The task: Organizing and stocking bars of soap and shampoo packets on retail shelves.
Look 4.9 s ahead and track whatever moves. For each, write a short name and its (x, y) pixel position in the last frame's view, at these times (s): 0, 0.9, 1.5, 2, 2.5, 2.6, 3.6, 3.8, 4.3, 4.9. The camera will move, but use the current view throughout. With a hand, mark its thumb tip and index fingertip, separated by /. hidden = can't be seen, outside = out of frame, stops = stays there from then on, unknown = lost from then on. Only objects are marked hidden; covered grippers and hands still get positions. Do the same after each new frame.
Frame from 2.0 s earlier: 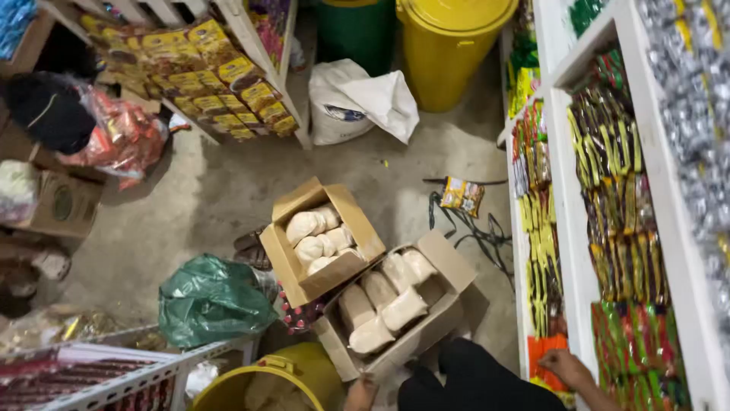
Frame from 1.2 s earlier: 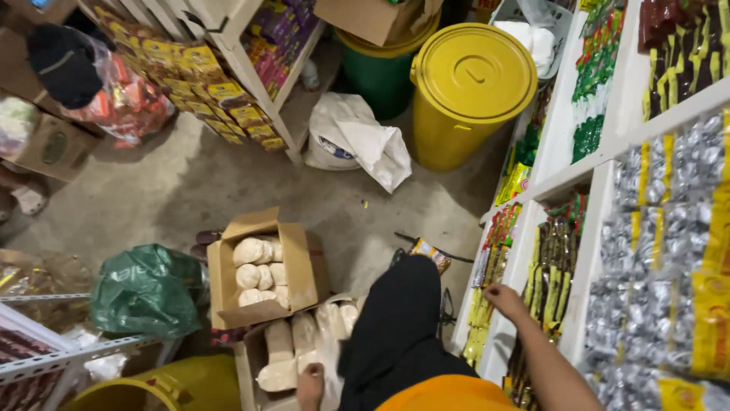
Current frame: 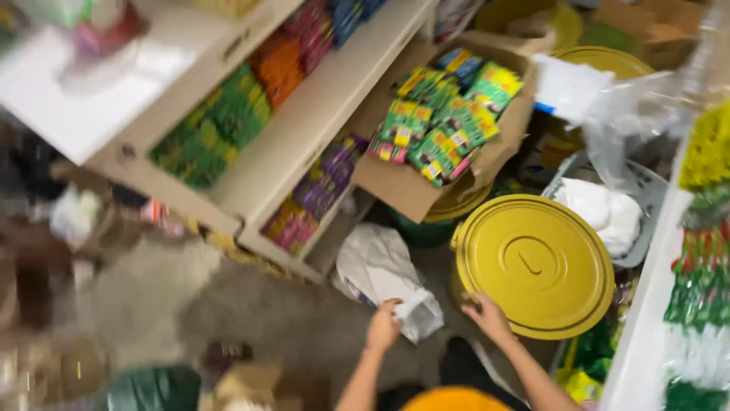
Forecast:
green Sunsilk shampoo sachet bundle: (405, 122) (405, 122) (405, 122) (405, 122) (423, 118) (421, 118) (465, 106) (450, 115) (370, 150) (270, 188)
left hand: (402, 315)/(398, 309) (344, 357)/(344, 364) unknown
right hand: (464, 307)/(467, 304) (402, 162)/(404, 141) (417, 185)/(419, 155) (418, 169)/(417, 140) (422, 128)/(418, 116) (422, 129)/(417, 116) (477, 108)/(471, 92) (462, 121)/(456, 111) (393, 161)/(378, 140) (292, 192)/(281, 186)

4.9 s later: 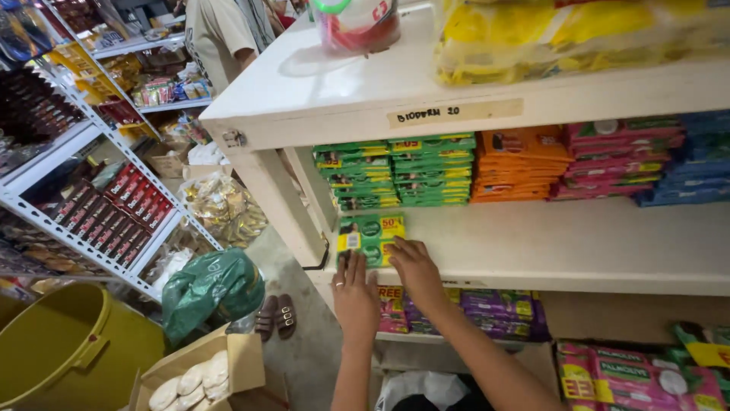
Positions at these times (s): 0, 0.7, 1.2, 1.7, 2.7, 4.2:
green Sunsilk shampoo sachet bundle: (371, 240) (365, 230) (375, 225) stops
green shampoo sachet bundle with FREE band: (707, 348) (707, 348) (707, 348) (707, 318) (481, 326) (374, 204)
left hand: (371, 275)/(363, 256) (374, 272)/(357, 246) (577, 375)/(569, 340) outside (447, 361)/(434, 338) (449, 295)/(437, 267)
right hand: (390, 261)/(388, 246) (391, 259)/(388, 242) (718, 381)/(721, 356) outside (512, 365)/(534, 319) (524, 344)/(525, 326)

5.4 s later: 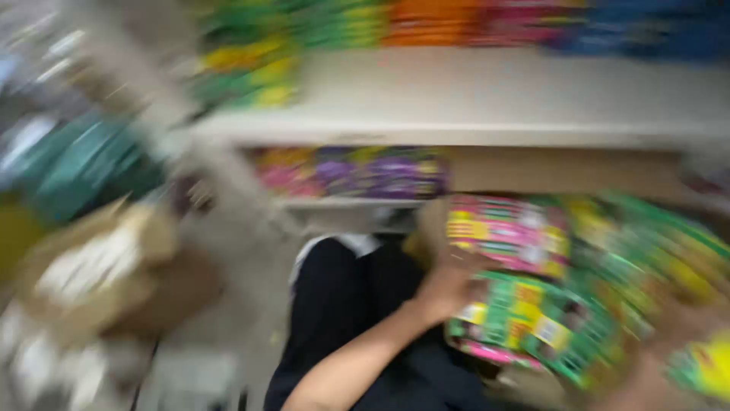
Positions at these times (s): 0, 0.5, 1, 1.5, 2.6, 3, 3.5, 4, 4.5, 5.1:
green Sunsilk shampoo sachet bundle: (701, 368) (421, 365) (374, 322) (307, 220) (245, 75) (261, 62) stops
green Sunsilk shampoo sachet bundle: (580, 331) (580, 331) (580, 331) (580, 331) (580, 331) (580, 331) (580, 331) (580, 331) (585, 321) (608, 317)
left hand: (488, 286)/(498, 267) (442, 337)/(403, 260) (333, 348)/(303, 306) (302, 262)/(262, 214) (227, 116)/(224, 99) (347, 160)/(327, 138) (510, 269)/(516, 239) (504, 264)/(512, 238) (507, 269)/(504, 238) (517, 264)/(520, 235)

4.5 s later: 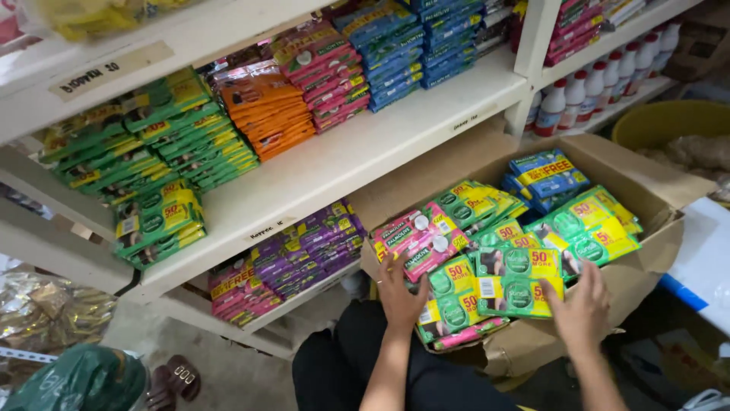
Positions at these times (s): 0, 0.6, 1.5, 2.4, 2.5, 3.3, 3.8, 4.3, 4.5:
green Sunsilk shampoo sachet bundle: (520, 282) (546, 269) (376, 232) (265, 215) (251, 219) (253, 231) (232, 223) hidden hidden
green shampoo sachet bundle with FREE band: hidden hidden (530, 280) hidden hidden (271, 198) (229, 196) stops
left hand: (425, 275)/(405, 253) (429, 268)/(417, 244) (351, 258)/(335, 240) (249, 251)/(226, 238) (239, 251)/(216, 240) (215, 247)/(196, 242) (216, 247)/(192, 244) (271, 236)/(252, 237) (385, 233)/(378, 221)
right hand: (543, 282)/(582, 260) (538, 251)/(555, 239) (547, 244)/(556, 227) unknown

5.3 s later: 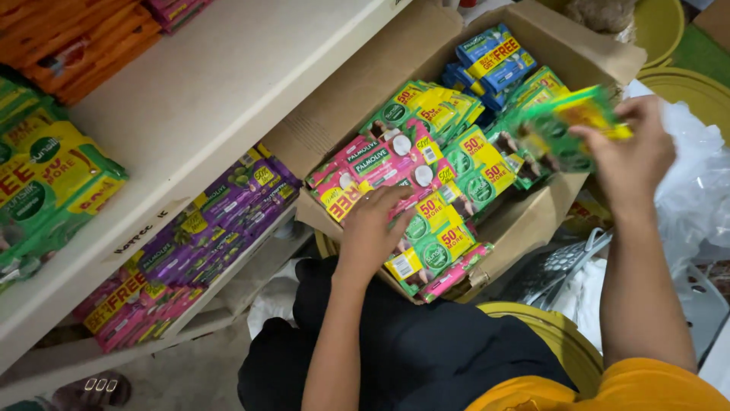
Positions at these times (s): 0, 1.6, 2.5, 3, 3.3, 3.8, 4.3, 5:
green Sunsilk shampoo sachet bundle: (565, 129) (228, 159) outside outside outside outside stops
green Sunsilk shampoo sachet bundle: (477, 169) hidden (23, 188) stops
left hand: (412, 211)/(410, 190) (228, 228)/(199, 203) outside outside outside outside (245, 233)/(220, 207) (432, 237)/(432, 207)

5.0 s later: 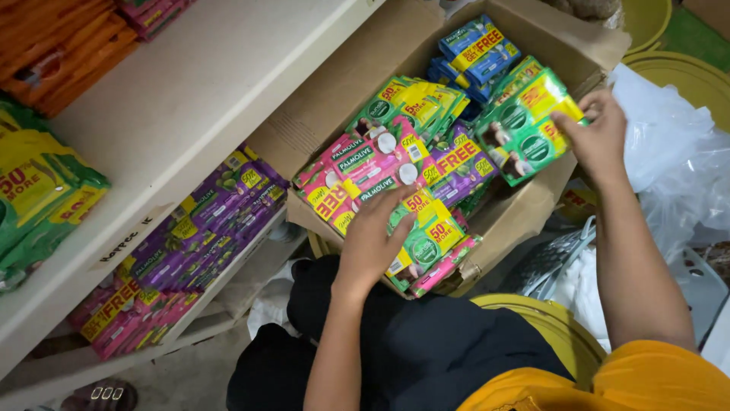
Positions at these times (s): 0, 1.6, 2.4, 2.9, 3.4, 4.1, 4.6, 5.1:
green Sunsilk shampoo sachet bundle: (529, 126) (210, 174) outside (84, 299) outside outside stops
green shampoo sachet bundle with FREE band: hidden hidden (22, 181) outside stops
left hand: (412, 217)/(410, 187) (214, 254)/(173, 230) outside outside/(15, 396) outside outside (418, 254)/(416, 237) (421, 258)/(419, 239)

